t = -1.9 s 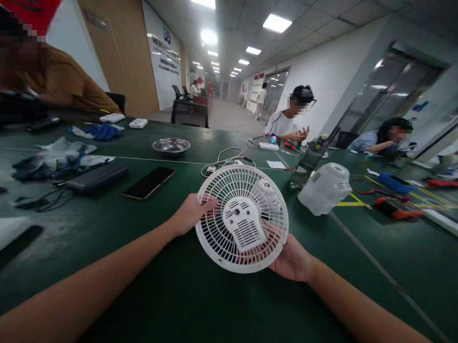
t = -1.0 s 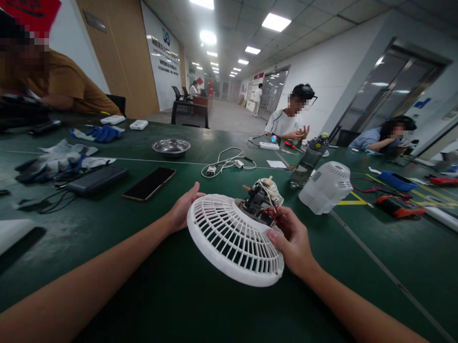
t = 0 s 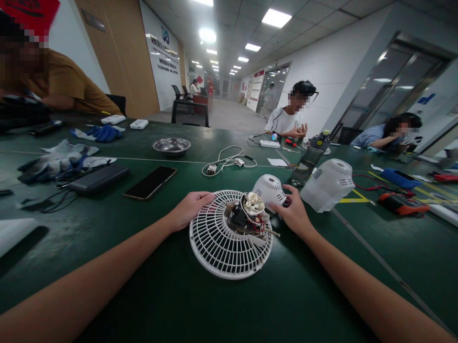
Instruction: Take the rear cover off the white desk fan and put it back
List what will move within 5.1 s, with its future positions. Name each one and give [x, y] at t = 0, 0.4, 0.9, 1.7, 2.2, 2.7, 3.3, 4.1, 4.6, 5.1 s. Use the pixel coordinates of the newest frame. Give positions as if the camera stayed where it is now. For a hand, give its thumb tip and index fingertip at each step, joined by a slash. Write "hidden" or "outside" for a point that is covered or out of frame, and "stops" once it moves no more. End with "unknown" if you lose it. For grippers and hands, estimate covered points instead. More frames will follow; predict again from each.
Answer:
white fan grille with motor: [231, 232] [231, 232] [230, 235] [230, 247] [230, 248] [232, 246] [237, 235] [236, 235] [234, 229] [233, 230]
white vented motor cover: [270, 191] [271, 194] [253, 213] [253, 215] [252, 216] [252, 215] [248, 215] [245, 215] [253, 206] [252, 208]
left hand: [217, 196]/[220, 198] [217, 196]/[221, 197] [216, 196]/[221, 197] [237, 236]/[242, 204] [240, 239]/[241, 205] [237, 234]/[240, 205] [241, 250]/[243, 186] [234, 252]/[241, 197] [212, 192]/[217, 191] [214, 194]/[217, 191]
right hand: [271, 202]/[282, 186] [285, 206]/[286, 191] [259, 231]/[268, 196] [257, 236]/[263, 195] [255, 237]/[263, 196] [259, 239]/[265, 199] [262, 242]/[257, 210] [258, 247]/[251, 223] [279, 214]/[271, 195] [276, 214]/[266, 214]

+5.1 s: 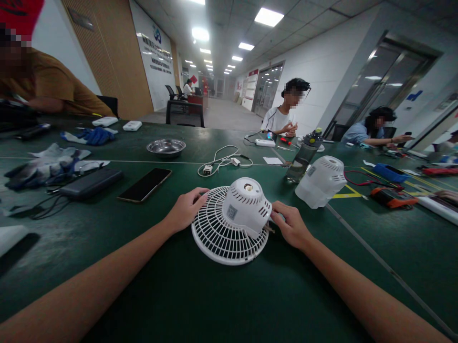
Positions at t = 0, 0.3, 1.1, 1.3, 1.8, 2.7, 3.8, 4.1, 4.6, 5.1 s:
white fan grille with motor: [229, 229] [229, 229] [229, 228] [229, 228] [228, 228] [228, 229] [245, 215] [234, 206] stops
white vented motor cover: [247, 206] [247, 206] [247, 206] [247, 206] [247, 206] [246, 208] [277, 188] [288, 191] stops
left hand: [209, 194]/[212, 190] [209, 194]/[213, 191] [209, 194]/[213, 191] [209, 195]/[212, 191] [209, 195]/[212, 191] [208, 195]/[212, 191] [221, 208]/[221, 205] [215, 202]/[214, 206] stops
right hand: [270, 211]/[261, 212] [270, 210]/[261, 212] [269, 210]/[262, 215] [269, 210]/[261, 214] [269, 211]/[261, 213] [251, 243]/[262, 195] [283, 196]/[291, 181] [289, 198]/[295, 181] [310, 193]/[333, 184] unknown

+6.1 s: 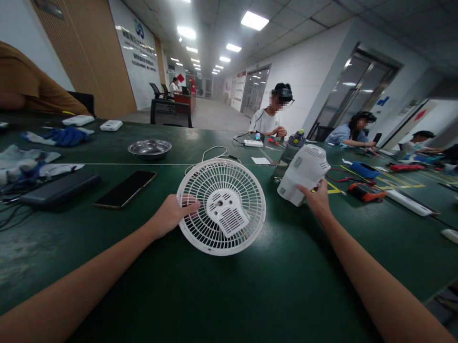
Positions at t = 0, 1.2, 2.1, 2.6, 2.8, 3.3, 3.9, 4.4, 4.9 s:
white fan grille with motor: [221, 207] [221, 207] [222, 207] [222, 206] [222, 206] [222, 208] [223, 210] [224, 205] [216, 220]
white vented motor cover: hidden [317, 162] [262, 188] [255, 189] stops
left hand: [201, 203]/[199, 209] [201, 203]/[199, 209] [202, 203]/[200, 207] [201, 203]/[199, 208] [201, 203]/[199, 208] [200, 203]/[199, 207] [202, 205]/[200, 208] [195, 195]/[197, 202] unknown

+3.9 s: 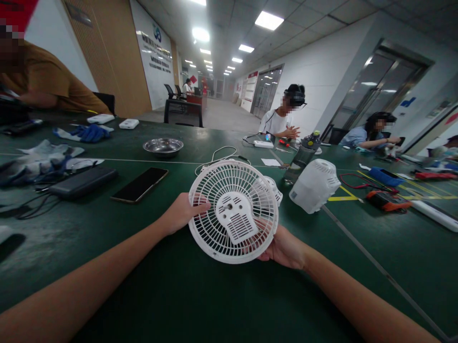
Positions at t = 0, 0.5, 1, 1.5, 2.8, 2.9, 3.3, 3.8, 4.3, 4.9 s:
white fan grille with motor: [233, 212] [234, 206] [226, 221] [224, 222] [226, 226] [226, 227] [226, 227] [226, 227] [225, 229] [226, 230]
white vented motor cover: [271, 191] [271, 191] [271, 191] [271, 191] [271, 191] [271, 191] [271, 191] [273, 191] [255, 206] [251, 210]
left hand: [212, 204]/[210, 207] [206, 194]/[206, 202] unknown
right hand: [254, 217]/[248, 230] [261, 213]/[258, 213] [255, 225]/[260, 226] [251, 229]/[258, 224] [260, 218]/[268, 216] [259, 218]/[266, 218] [276, 203]/[283, 192] [278, 197]/[281, 190] [254, 227]/[272, 190] [252, 232]/[264, 193]

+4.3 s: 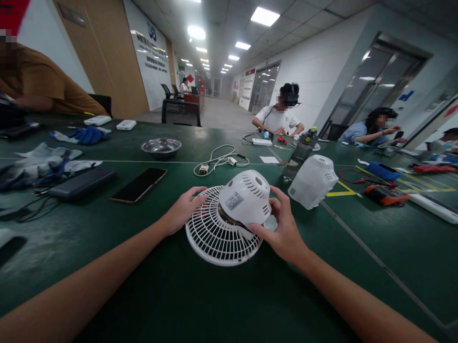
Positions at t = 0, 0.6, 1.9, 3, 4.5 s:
white fan grille with motor: [225, 227] [225, 228] [223, 253] [214, 244] [214, 276]
white vented motor cover: [245, 199] [243, 204] [243, 215] [226, 217] [214, 259]
left hand: [208, 195]/[209, 189] [209, 196]/[210, 189] [229, 238]/[232, 212] [214, 226]/[211, 202] [210, 269]/[210, 206]
right hand: [252, 224]/[269, 186] [250, 228]/[261, 189] [252, 237]/[252, 193] [229, 231]/[242, 195] [230, 270]/[229, 214]

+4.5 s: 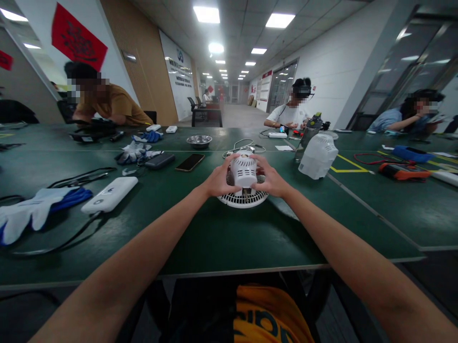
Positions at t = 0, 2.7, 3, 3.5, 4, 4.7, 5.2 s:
white fan grille with motor: [243, 191] [246, 173] [242, 172] stops
stack of white motor covers: [318, 156] [318, 156] [318, 156] [317, 156] [304, 138] [320, 154] [321, 154]
white vented motor cover: [244, 172] hidden [285, 167] [285, 169] [285, 169] [311, 170] hidden
left hand: [241, 189]/[240, 155] [233, 167]/[230, 168] [230, 168]/[227, 169] stops

